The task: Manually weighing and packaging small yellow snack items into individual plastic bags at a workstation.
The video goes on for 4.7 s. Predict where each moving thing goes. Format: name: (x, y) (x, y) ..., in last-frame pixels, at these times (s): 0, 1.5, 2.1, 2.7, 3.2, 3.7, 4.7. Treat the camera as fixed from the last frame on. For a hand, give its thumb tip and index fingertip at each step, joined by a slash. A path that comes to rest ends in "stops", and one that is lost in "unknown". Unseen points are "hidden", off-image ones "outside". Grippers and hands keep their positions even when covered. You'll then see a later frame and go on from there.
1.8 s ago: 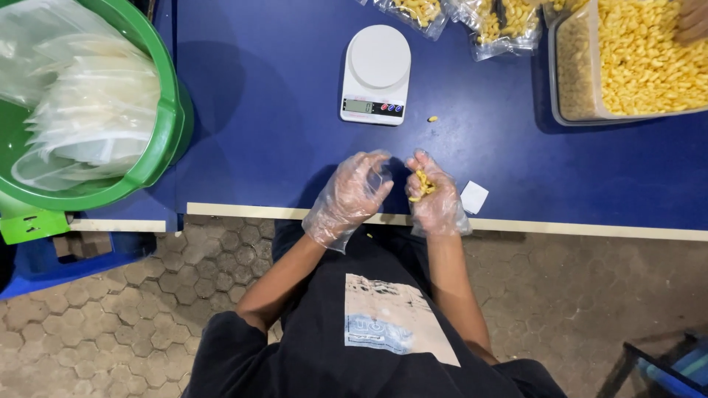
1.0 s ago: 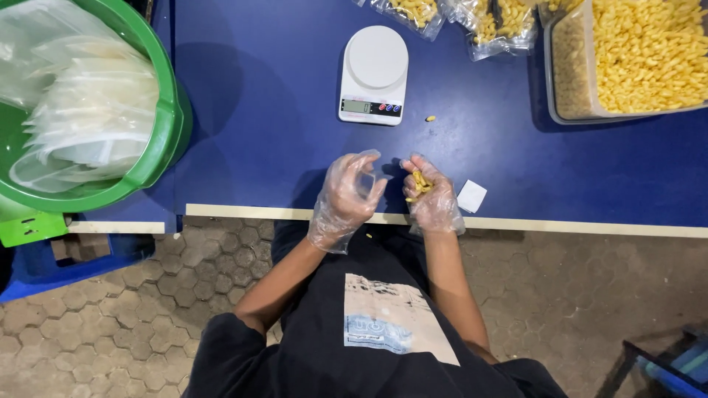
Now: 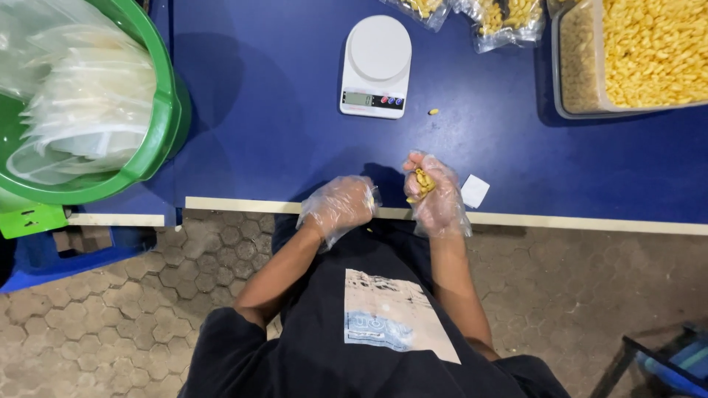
small clear plastic bag: (372, 199) (388, 206) (390, 207) (390, 214) (392, 206) (391, 198) (381, 185)
handful of yellow snacks: (423, 182) hidden hidden hidden hidden (403, 198) (428, 176)
left hand: (374, 203)/(366, 200) (396, 212)/(398, 194) (395, 218)/(393, 200) (394, 227)/(392, 211) (407, 237)/(415, 188) (404, 213)/(414, 181) (401, 196)/(400, 159)
right hand: (426, 166)/(413, 155) (396, 214)/(397, 201) (373, 227)/(371, 213) (374, 238)/(375, 227) (382, 225)/(382, 219) (403, 206)/(399, 196) (438, 166)/(422, 153)

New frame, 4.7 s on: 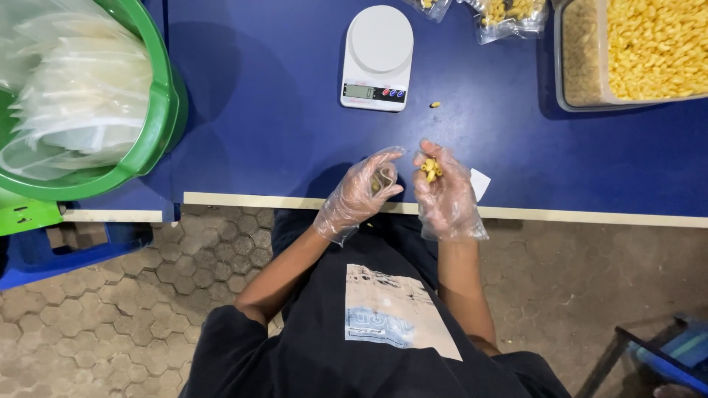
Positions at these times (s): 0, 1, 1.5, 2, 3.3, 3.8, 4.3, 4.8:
small clear plastic bag: (383, 179) (394, 186) (388, 174) (391, 175) (388, 175) (393, 190) (374, 177) (394, 188)
handful of yellow snacks: (430, 169) hidden hidden (450, 172) (429, 174) (414, 198) (430, 174) (407, 190)
left hand: (403, 189)/(402, 152) (392, 198)/(413, 155) (395, 181)/(393, 148) (414, 171)/(398, 174) (409, 188)/(395, 175) (411, 200)/(407, 184) (401, 185)/(391, 174) (410, 194)/(402, 182)
right hand: (441, 159)/(423, 146) (400, 192)/(407, 197) (390, 179)/(390, 177) (412, 169)/(409, 163) (429, 165)/(418, 148) (409, 178)/(394, 157) (429, 162)/(428, 155) (409, 184)/(405, 166)

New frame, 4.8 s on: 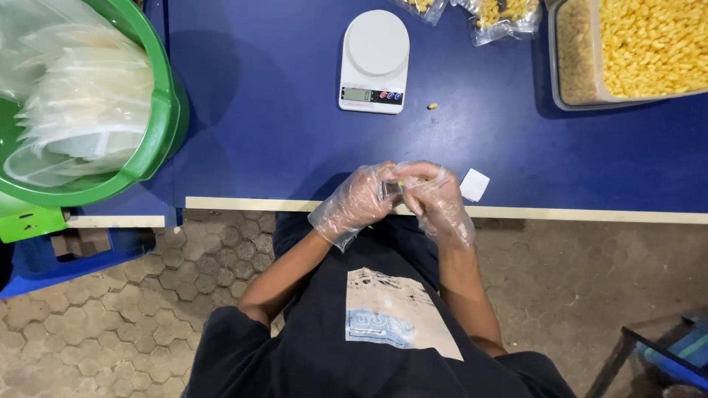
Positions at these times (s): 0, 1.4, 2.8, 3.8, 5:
small clear plastic bag: (392, 188) (389, 186) (380, 172) (384, 176) (389, 191)
handful of yellow snacks: (405, 189) (407, 193) (423, 166) (385, 179) hidden
left hand: (408, 193)/(400, 182) (411, 190)/(404, 175) (399, 178)/(388, 163) (409, 181)/(401, 169) (402, 201)/(393, 193)
right hand: (407, 183)/(402, 165) (406, 173)/(396, 161) (424, 169)/(414, 143) (395, 176)/(396, 161) (382, 202)/(386, 191)

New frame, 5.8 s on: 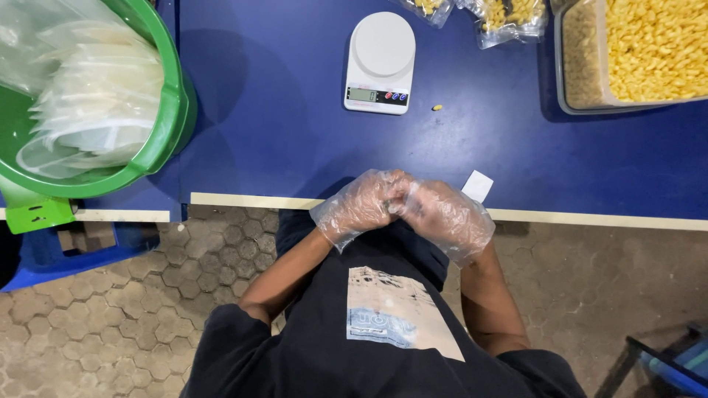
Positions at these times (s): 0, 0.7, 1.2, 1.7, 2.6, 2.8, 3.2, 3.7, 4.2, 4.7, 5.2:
small clear plastic bag: (395, 199) (382, 180) (364, 177) (352, 175) (335, 161) (341, 162) (353, 169) (377, 180) (397, 192) (411, 188) (436, 170)
left hand: (410, 206)/(406, 197) (406, 197)/(399, 178) (387, 185)/(382, 163) (374, 180)/(368, 162) (357, 165)/(349, 147) (364, 168)/(355, 149) (377, 177)/(368, 156) (399, 192)/(392, 170) (415, 207)/(420, 175) (424, 190)/(434, 166) (456, 187)/(449, 161)
right hand: (389, 208)/(395, 196) (439, 124)/(452, 110) (377, 179)/(379, 166) (369, 168)/(367, 161) (477, 155)/(448, 149) (377, 228)/(382, 221) (375, 241)/(377, 241) (395, 219)/(400, 213) (378, 225)/(390, 202) (396, 223)/(411, 202) (606, 41)/(625, 30)

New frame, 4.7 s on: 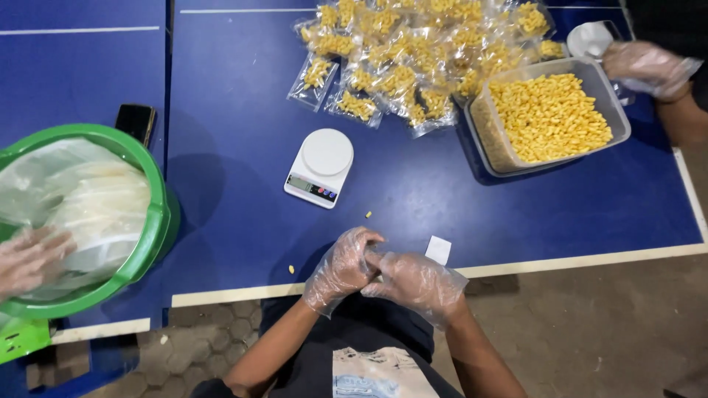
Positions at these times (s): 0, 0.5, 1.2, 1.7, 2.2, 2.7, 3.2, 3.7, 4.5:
small clear plastic bag: (370, 259) (390, 241) (394, 241) (390, 243) (387, 252) (365, 246) (361, 248) (352, 248) (361, 255)
handful of yellow snacks: hidden hidden hidden (533, 126) (527, 141) (410, 219) (397, 236) (394, 236) (395, 244)
left hand: (382, 259)/(384, 237) (410, 252)/(400, 231) (410, 252)/(406, 233) (405, 254)/(401, 234) (407, 262)/(399, 241) (386, 254)/(377, 234) (384, 260)/(375, 239) (372, 252)/(360, 233) (381, 261)/(369, 247)
right hand: (361, 293)/(373, 272) (502, 124)/(514, 115) (514, 140)/(501, 136) (530, 117)/(536, 112) (542, 130)/(535, 127) (415, 208)/(404, 202) (378, 234)/(374, 220) (392, 226)/(385, 218) (375, 241)/(372, 232)

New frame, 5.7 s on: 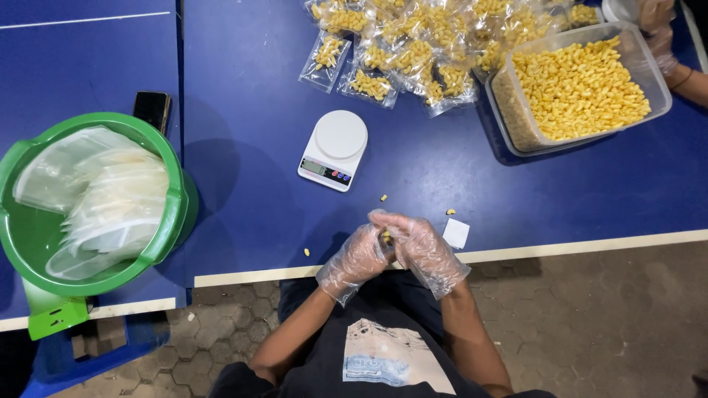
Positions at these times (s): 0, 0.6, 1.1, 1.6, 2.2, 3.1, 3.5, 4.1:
small clear plastic bag: (385, 240) (370, 234) (375, 233) (352, 231) (350, 235) (334, 239) (361, 236) (309, 230)
handful of yellow snacks: (387, 235) (418, 223) (418, 222) (418, 220) (407, 229) (413, 221) hidden hidden
single yellow snack piece: (383, 198) (383, 198) (383, 198) (383, 198) (383, 198) (383, 198) (383, 198) (328, 207)
left hand: (406, 246)/(394, 239) (396, 236)/(384, 228) (396, 240)/(387, 221) (371, 235)/(366, 214) (374, 237)/(363, 216) (361, 241)/(340, 218) (384, 235)/(375, 221) (329, 224)/(318, 209)
right hand: (386, 226)/(375, 207) (421, 204)/(415, 199) (380, 223)/(372, 204) (427, 206)/(413, 196) (411, 212)/(401, 199) (418, 216)/(409, 201) (382, 230)/(379, 203) (350, 220)/(354, 218)

